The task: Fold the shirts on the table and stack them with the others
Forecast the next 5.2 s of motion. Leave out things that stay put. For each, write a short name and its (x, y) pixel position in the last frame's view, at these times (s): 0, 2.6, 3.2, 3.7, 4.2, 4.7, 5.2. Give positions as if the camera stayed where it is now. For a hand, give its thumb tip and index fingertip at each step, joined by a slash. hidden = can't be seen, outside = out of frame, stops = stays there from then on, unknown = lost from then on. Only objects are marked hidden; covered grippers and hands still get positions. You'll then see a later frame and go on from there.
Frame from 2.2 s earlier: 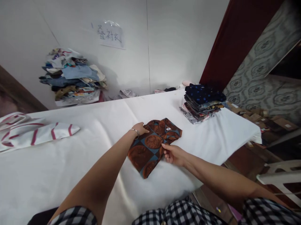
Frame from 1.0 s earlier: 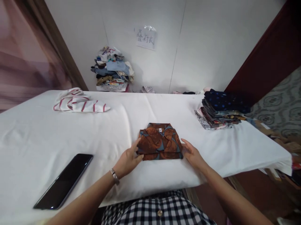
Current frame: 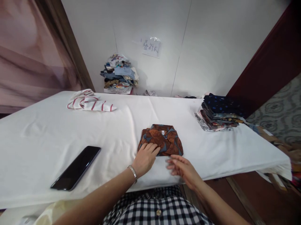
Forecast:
brown and blue patterned shirt: (161, 141) (215, 98) stops
white shirt with red stripes: (89, 103) (89, 103) (89, 103) (86, 103) (126, 120) (144, 120) (153, 130)
left hand: (155, 155)/(161, 150) (136, 146)/(139, 140) (97, 113)/(94, 109) (98, 101)/(100, 101) (157, 132)/(161, 119) (117, 125)/(121, 122) (137, 150)/(142, 148)
right hand: (174, 158)/(173, 155) (158, 137)/(155, 133) (145, 143)/(139, 137) (145, 142)/(139, 136) unknown

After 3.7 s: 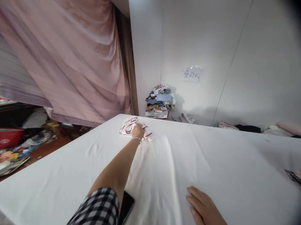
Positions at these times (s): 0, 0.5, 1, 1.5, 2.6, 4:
white shirt with red stripes: (134, 129) (178, 177) (196, 170) (218, 203) (211, 208) (224, 170)
left hand: (143, 129)/(144, 128) outside/(245, 196) (159, 165)/(162, 161) outside outside unknown

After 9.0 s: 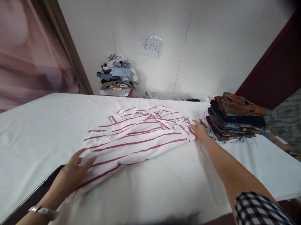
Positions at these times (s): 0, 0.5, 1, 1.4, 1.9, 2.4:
white shirt with red stripes: (139, 136) (137, 141) (138, 143) (139, 143) (146, 140) (138, 143)
right hand: (190, 126)/(192, 122) (203, 127)/(203, 123) (199, 130)/(196, 126) (190, 138)/(189, 137) (189, 137)/(190, 134) (189, 136)/(192, 134)

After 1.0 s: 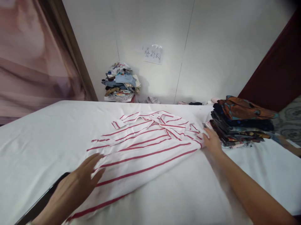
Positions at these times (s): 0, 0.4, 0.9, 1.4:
white shirt with red stripes: (141, 148) (142, 147) (149, 145) (141, 148)
right hand: (203, 135)/(200, 130) (194, 142)/(193, 141) (193, 141)/(194, 139) (193, 140)/(195, 138)

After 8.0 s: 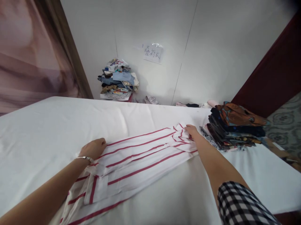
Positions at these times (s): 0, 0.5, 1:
white shirt with red stripes: (134, 164) (140, 160) (136, 156)
left hand: (105, 143)/(105, 146) (121, 153)/(122, 150) (143, 167)/(144, 165)
right hand: (184, 126)/(185, 125) (214, 141)/(211, 140) (207, 150)/(208, 147)

